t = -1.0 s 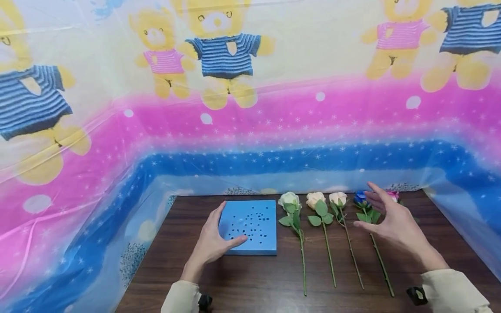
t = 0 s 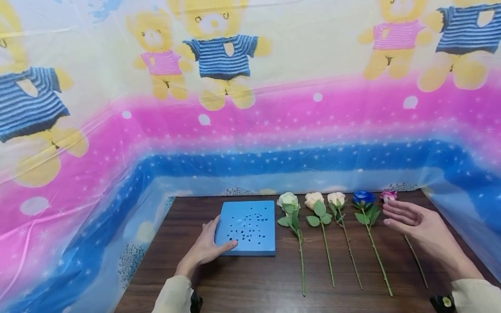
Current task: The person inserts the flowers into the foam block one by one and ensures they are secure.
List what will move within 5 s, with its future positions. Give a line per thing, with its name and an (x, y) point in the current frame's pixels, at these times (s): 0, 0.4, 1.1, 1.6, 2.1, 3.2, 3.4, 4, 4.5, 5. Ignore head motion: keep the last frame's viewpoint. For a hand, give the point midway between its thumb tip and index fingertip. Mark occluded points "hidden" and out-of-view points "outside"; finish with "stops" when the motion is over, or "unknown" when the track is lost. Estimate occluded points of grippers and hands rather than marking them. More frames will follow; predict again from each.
pink rose: (406, 237) (406, 237) (406, 237) (406, 237) (406, 237) (399, 229) (400, 229) (402, 221) (406, 212) (399, 195)
right hand: (374, 207) (379, 213) (392, 223) (398, 228) (399, 232) (393, 241) (393, 241) (394, 235) (397, 226) (388, 213)

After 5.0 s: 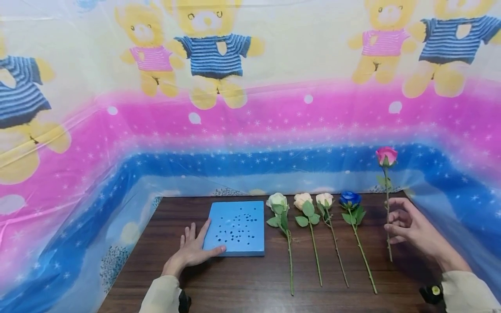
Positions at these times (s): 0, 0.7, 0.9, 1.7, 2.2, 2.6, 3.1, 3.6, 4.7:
pink rose: (387, 196) (371, 172) (366, 167) (329, 159) (304, 157) (287, 156) (268, 156) (248, 159) (223, 165)
right hand: (373, 213) (356, 191) (351, 185) (315, 177) (293, 175) (277, 174) (261, 174) (243, 179) (220, 185)

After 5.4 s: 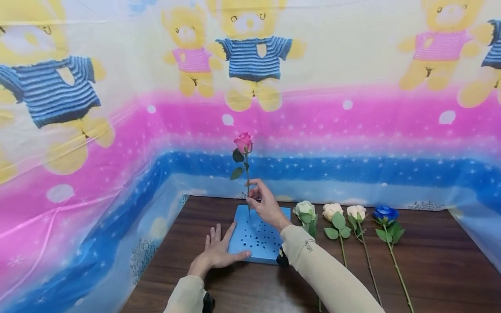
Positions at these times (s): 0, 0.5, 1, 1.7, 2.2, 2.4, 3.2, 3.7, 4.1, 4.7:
pink rose: (247, 171) (243, 174) (244, 178) (235, 178) stops
right hand: (241, 190) (238, 193) (238, 197) (238, 196) (239, 192) (240, 192) (279, 188) (319, 183) (350, 183) (377, 208)

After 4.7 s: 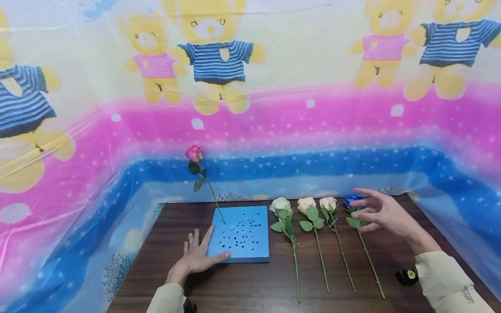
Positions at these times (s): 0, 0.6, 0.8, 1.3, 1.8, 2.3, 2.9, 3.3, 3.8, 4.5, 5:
blue rose: (362, 238) (362, 238) (362, 238) (362, 238) (362, 237) (362, 238) (362, 235) (362, 230) (361, 210) (361, 186) (347, 177)
right hand: (343, 199) (350, 229) (351, 235) (350, 238) (353, 240) (353, 239) (354, 238) (352, 232) (350, 217) (348, 199) (334, 192)

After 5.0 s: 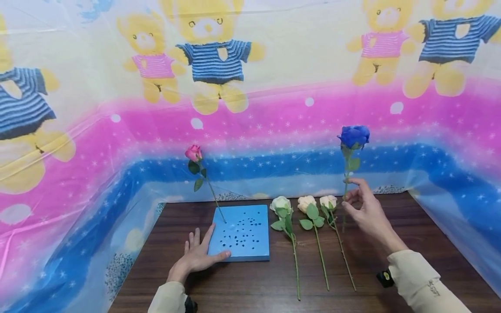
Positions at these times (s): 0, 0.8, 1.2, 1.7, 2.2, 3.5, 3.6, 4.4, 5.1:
blue rose: (347, 176) (332, 171) (324, 169) (300, 167) (277, 167) (237, 172) (236, 173) (232, 173) (230, 177)
right hand: (334, 190) (320, 186) (313, 183) (291, 181) (270, 182) (233, 187) (232, 188) (228, 188) (232, 192)

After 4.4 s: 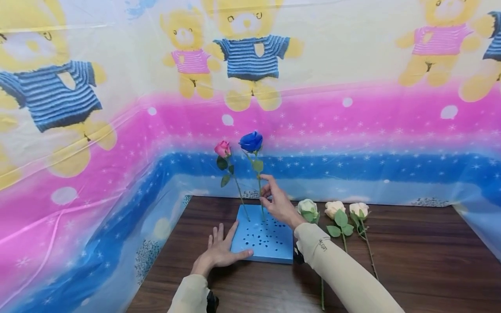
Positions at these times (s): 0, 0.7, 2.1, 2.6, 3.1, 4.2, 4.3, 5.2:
small cream rose with thin dark stem: (367, 242) (367, 242) (367, 242) (367, 242) (367, 242) (367, 242) (367, 242) (386, 248)
right hand: (254, 186) (258, 191) (296, 191) (332, 201) (355, 220) (360, 245) (360, 246) (359, 249)

